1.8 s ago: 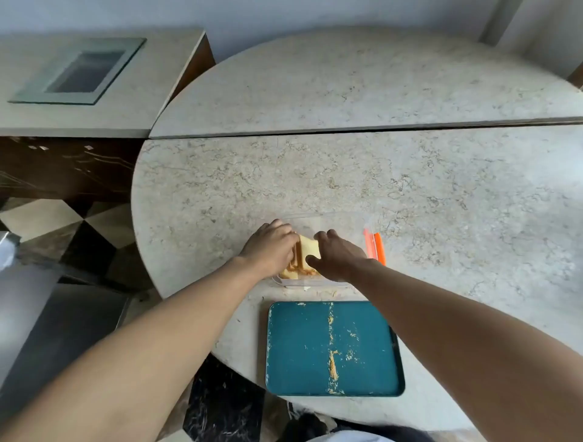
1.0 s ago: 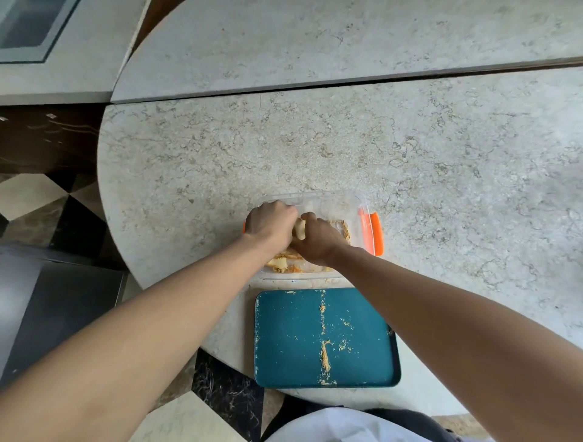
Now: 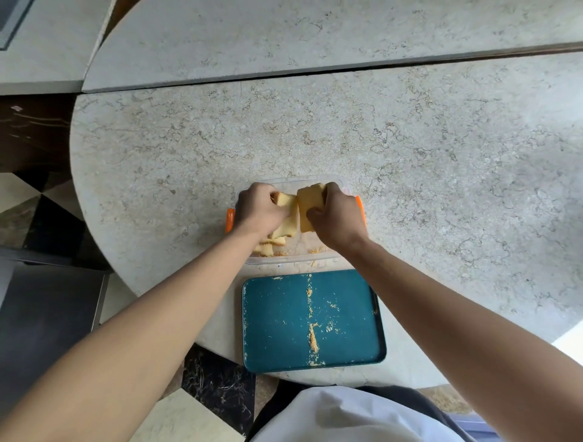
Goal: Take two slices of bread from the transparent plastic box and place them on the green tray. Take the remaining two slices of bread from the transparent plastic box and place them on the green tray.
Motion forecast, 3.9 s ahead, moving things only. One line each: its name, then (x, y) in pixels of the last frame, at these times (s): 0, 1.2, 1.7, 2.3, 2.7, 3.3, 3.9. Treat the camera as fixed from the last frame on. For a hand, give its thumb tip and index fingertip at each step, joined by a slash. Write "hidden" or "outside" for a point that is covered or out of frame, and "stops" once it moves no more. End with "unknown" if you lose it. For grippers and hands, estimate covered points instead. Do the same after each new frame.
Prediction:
slice of bread: (283, 215) (278, 303) stops
slice of bread: (312, 206) (341, 297) (341, 298) (342, 298) (345, 294) (340, 300) (340, 300)
pale slice of bread: (264, 250) (264, 250) (264, 250) (264, 250) (264, 250) (264, 250) (257, 220)
slice of bread with wavy crust: (276, 240) (276, 240) (276, 240) (276, 240) (276, 240) (276, 240) (270, 216)
left hand: (285, 212)/(278, 214) (275, 299)/(270, 293) (268, 296)/(249, 280) (317, 300)/(314, 289) (320, 293)/(318, 285) (258, 237)/(263, 225) (260, 234)/(275, 221)
right hand: (317, 209)/(324, 204) (352, 290)/(357, 282) (360, 300)/(365, 283) (363, 301)/(367, 287) (364, 299)/(369, 282) (285, 244)/(278, 237) (264, 223)/(281, 213)

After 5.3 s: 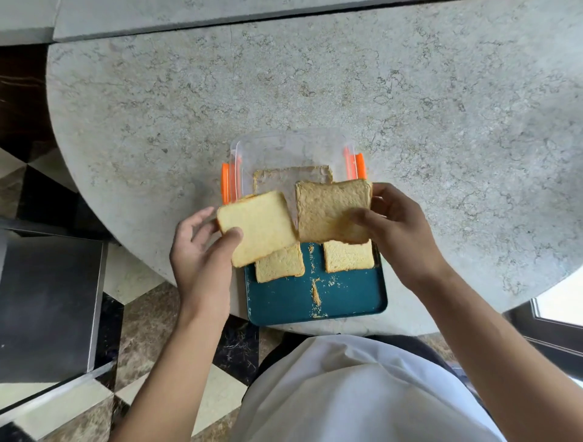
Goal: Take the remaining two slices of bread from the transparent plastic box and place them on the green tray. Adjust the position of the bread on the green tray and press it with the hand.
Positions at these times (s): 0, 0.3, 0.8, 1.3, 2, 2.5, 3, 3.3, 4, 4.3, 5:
slice of bread: (280, 263) (280, 263) (280, 263) (280, 263) (272, 254) stops
pale slice of bread: (258, 228) (281, 291) (281, 298) (281, 297) (281, 297) (281, 297) (278, 299) (276, 302) stops
slice of bread with wavy crust: (333, 211) (349, 279) (347, 289) stops
left hand: (241, 239)/(220, 218) (264, 295)/(253, 275) (267, 299)/(253, 280) (258, 277)/(247, 259) (256, 262)/(250, 242) (243, 273)/(247, 257) (245, 299)/(252, 280) (250, 296)/(251, 276) (251, 305)/(259, 282) (274, 296)/(283, 278) (321, 272)/(326, 250)
right hand: (354, 217)/(352, 204) (364, 277)/(362, 269) (363, 286)/(366, 272) (314, 267)/(314, 248) (285, 264)/(290, 250) (297, 267)/(297, 255) (296, 291)/(302, 279) (293, 296)/(299, 285) (293, 299)/(298, 303) (320, 289)/(321, 277) (367, 267)/(370, 252)

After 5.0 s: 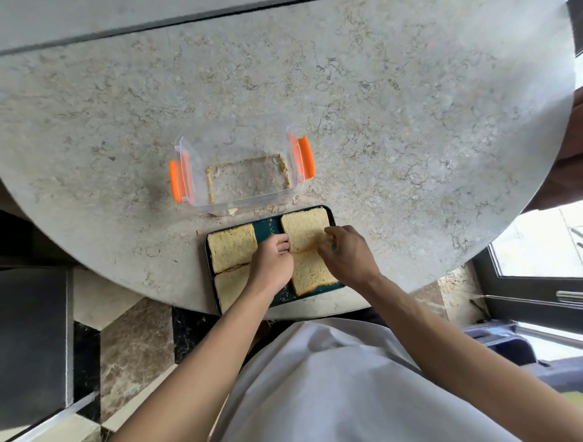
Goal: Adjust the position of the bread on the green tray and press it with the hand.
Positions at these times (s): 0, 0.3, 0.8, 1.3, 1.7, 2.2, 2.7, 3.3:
left hand: (283, 256)/(287, 235) (285, 254)/(291, 235) (287, 268)/(293, 258) (294, 273)/(296, 261) (264, 264)/(267, 245) (257, 274)/(239, 243) (259, 259)/(236, 230) (256, 261)/(243, 252)
right hand: (325, 244)/(328, 230) (334, 246)/(331, 237) (333, 260)/(332, 249) (332, 262)/(332, 249) (322, 265)/(323, 243) (288, 255)/(293, 219) (293, 260)/(301, 223) (303, 255)/(304, 236)

